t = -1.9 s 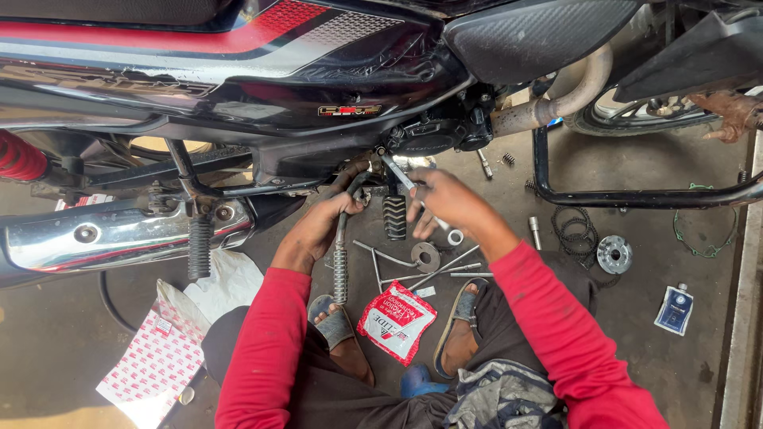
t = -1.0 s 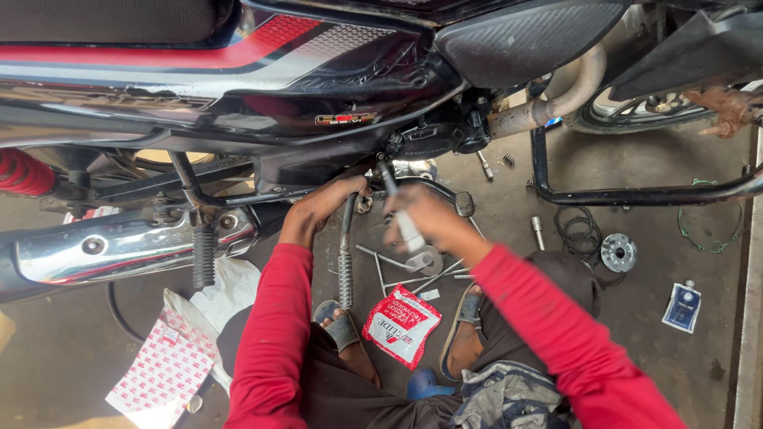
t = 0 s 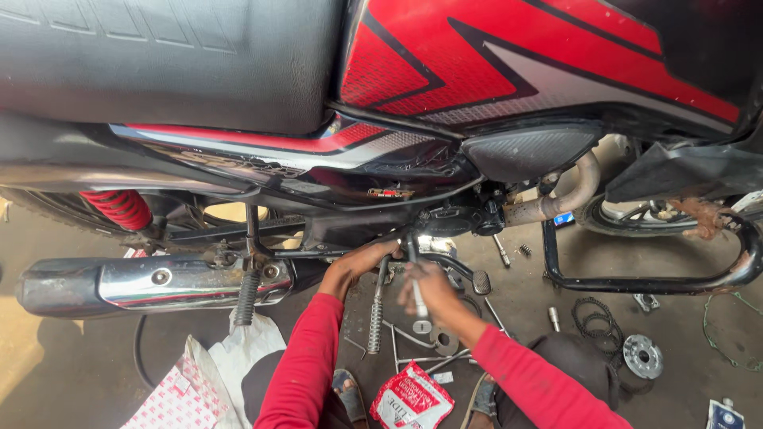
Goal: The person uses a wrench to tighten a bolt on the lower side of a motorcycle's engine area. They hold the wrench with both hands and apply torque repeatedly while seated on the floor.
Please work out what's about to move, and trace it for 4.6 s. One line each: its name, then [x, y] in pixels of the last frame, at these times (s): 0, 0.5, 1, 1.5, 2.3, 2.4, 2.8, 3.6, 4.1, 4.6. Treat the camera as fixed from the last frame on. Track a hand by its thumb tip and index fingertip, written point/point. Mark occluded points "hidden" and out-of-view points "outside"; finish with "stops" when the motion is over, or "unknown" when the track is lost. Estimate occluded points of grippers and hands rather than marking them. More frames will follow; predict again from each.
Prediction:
silver combination wrench: [417, 286] [405, 291] [441, 279] [445, 276] [450, 273] [450, 266] [412, 286] [448, 265] [412, 280] [449, 252]
right hand: [409, 266]/[403, 274] [405, 270]/[398, 266] [421, 253]/[415, 267] [424, 257]/[420, 268] [428, 254]/[424, 265] [431, 250]/[427, 262] [404, 270]/[402, 278] [429, 247]/[428, 261] [407, 264]/[402, 268] [430, 240]/[431, 252]

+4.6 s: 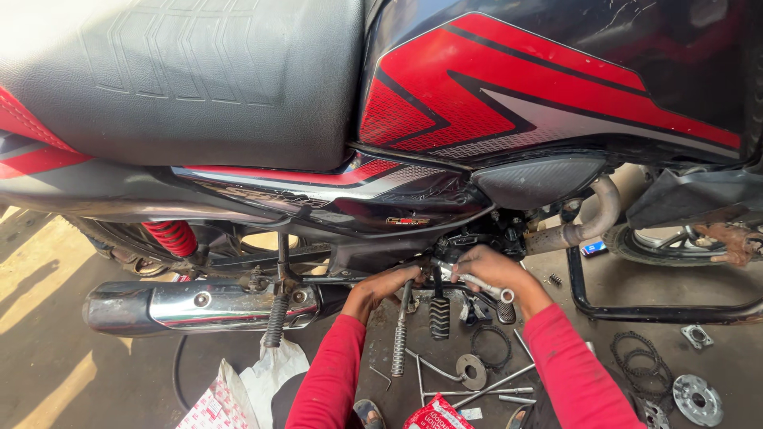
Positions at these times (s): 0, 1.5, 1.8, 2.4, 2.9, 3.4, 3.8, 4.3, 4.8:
silver combination wrench: [475, 281] [437, 314] [456, 306] [430, 314] [476, 295] [483, 290] [482, 295] [463, 306] [460, 307]
left hand: [417, 273]/[423, 281] [421, 271]/[424, 283] [420, 269]/[426, 279] [420, 270]/[424, 281] [420, 262]/[421, 269] [432, 258]/[439, 270] stops
right hand: [455, 269]/[456, 280] [432, 289]/[429, 296] [445, 285]/[442, 292] [428, 291]/[423, 296] [453, 278]/[451, 287] [456, 276]/[458, 287] [454, 280]/[454, 293] [447, 284]/[443, 292] [449, 287]/[443, 293]

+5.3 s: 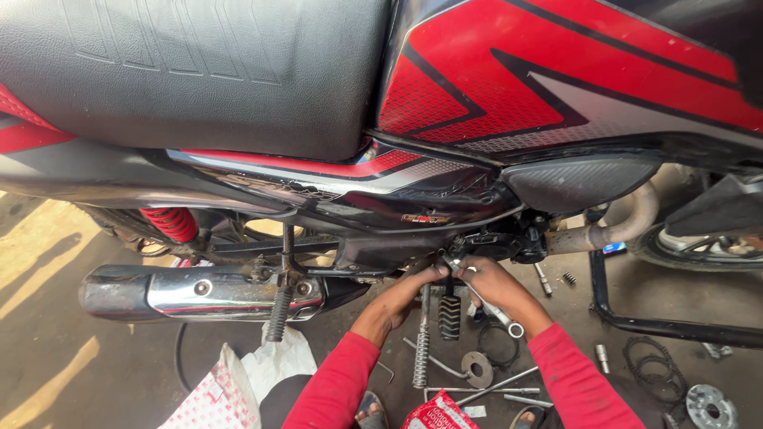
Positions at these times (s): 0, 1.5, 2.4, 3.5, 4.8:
silver combination wrench: [484, 298] [452, 318] [429, 322] [497, 288] [446, 313]
left hand: [438, 273]/[445, 273] [416, 281]/[422, 294] [420, 278]/[426, 285] [432, 272]/[433, 285] [428, 271]/[432, 283]
right hand: [459, 274]/[455, 278] [444, 292]/[440, 296] [428, 285]/[424, 293] [464, 272]/[461, 283] [437, 293]/[433, 300]

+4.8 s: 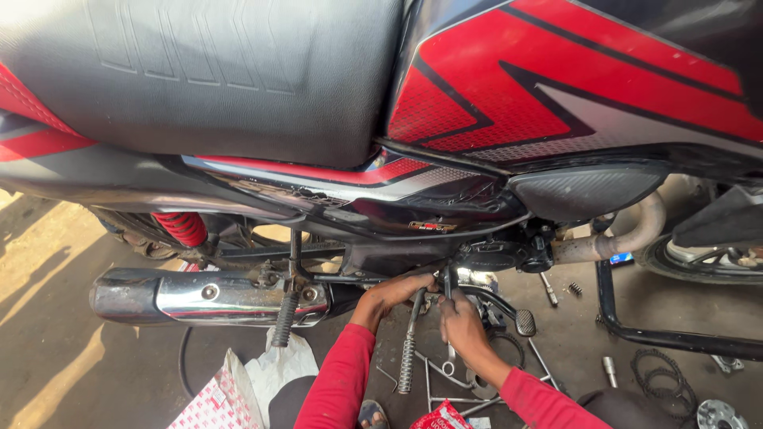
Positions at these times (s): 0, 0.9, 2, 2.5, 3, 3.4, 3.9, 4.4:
silver combination wrench: [451, 322] [461, 318] [442, 319] [487, 303] [436, 318] [487, 301] [436, 314] [485, 306]
right hand: [442, 302]/[437, 309] [453, 300]/[444, 298] [436, 300]/[432, 305] [465, 284]/[459, 296] [430, 296]/[427, 304] [462, 280]/[459, 294] [433, 296]/[427, 298] [464, 286]/[459, 297]

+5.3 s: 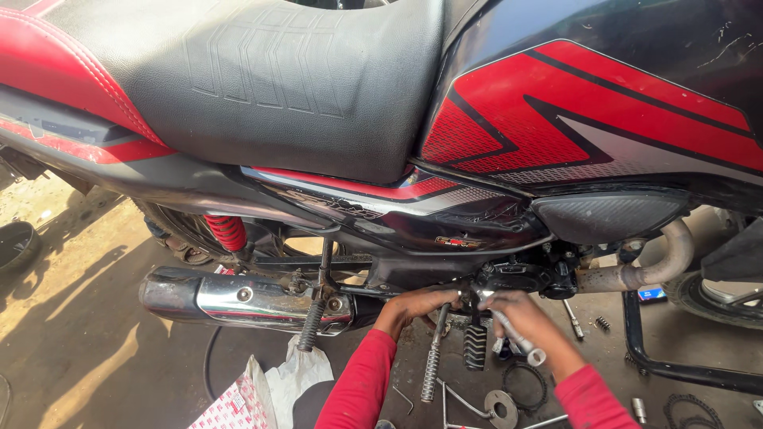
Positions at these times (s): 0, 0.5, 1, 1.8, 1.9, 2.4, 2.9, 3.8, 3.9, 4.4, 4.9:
silver combination wrench: [507, 325] [473, 337] [495, 327] [492, 328] [493, 327] [499, 324] [509, 315] [464, 342] [477, 342] [526, 318] [471, 343]
right hand: [492, 304]/[479, 307] [468, 313]/[460, 316] [480, 305]/[471, 312] [479, 306]/[470, 314] [480, 305]/[470, 314] [481, 305]/[473, 309] [497, 301]/[488, 298] [463, 321]/[459, 319] [470, 315]/[466, 319] [499, 303]/[491, 310] [471, 321]/[467, 319]

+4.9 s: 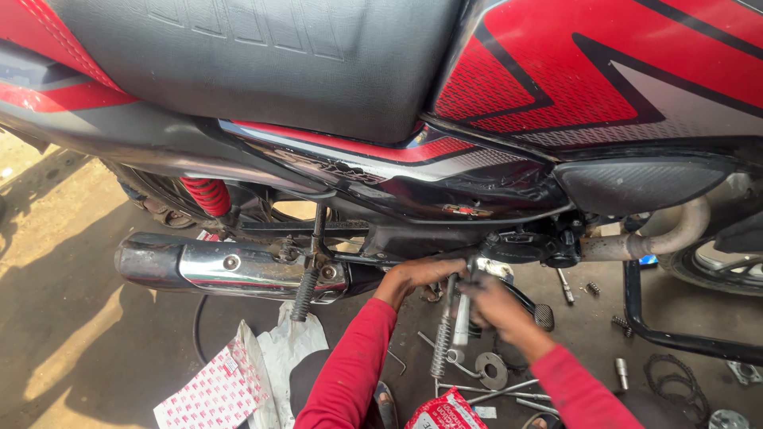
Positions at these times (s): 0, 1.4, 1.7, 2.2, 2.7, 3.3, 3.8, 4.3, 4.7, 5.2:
silver combination wrench: [464, 307] [510, 310] [501, 309] [489, 311] [513, 287] [513, 294] [465, 305] [502, 297] [511, 284] [504, 302]
left hand: [465, 268]/[463, 279] [436, 278]/[443, 264] [433, 278]/[439, 285] [453, 272]/[458, 273] [455, 262]/[463, 265] [472, 241]/[478, 257] [465, 257]/[467, 263] [451, 260]/[464, 258] [455, 259]/[465, 262] [459, 257]/[468, 260]
right hand: [465, 287]/[461, 284] [490, 289]/[485, 298] [482, 288]/[479, 298] [478, 281]/[470, 283] [490, 269]/[485, 278] [486, 271]/[478, 284] [466, 278]/[467, 261] [472, 267]/[470, 268] [483, 264]/[478, 273] [478, 266]/[471, 276]

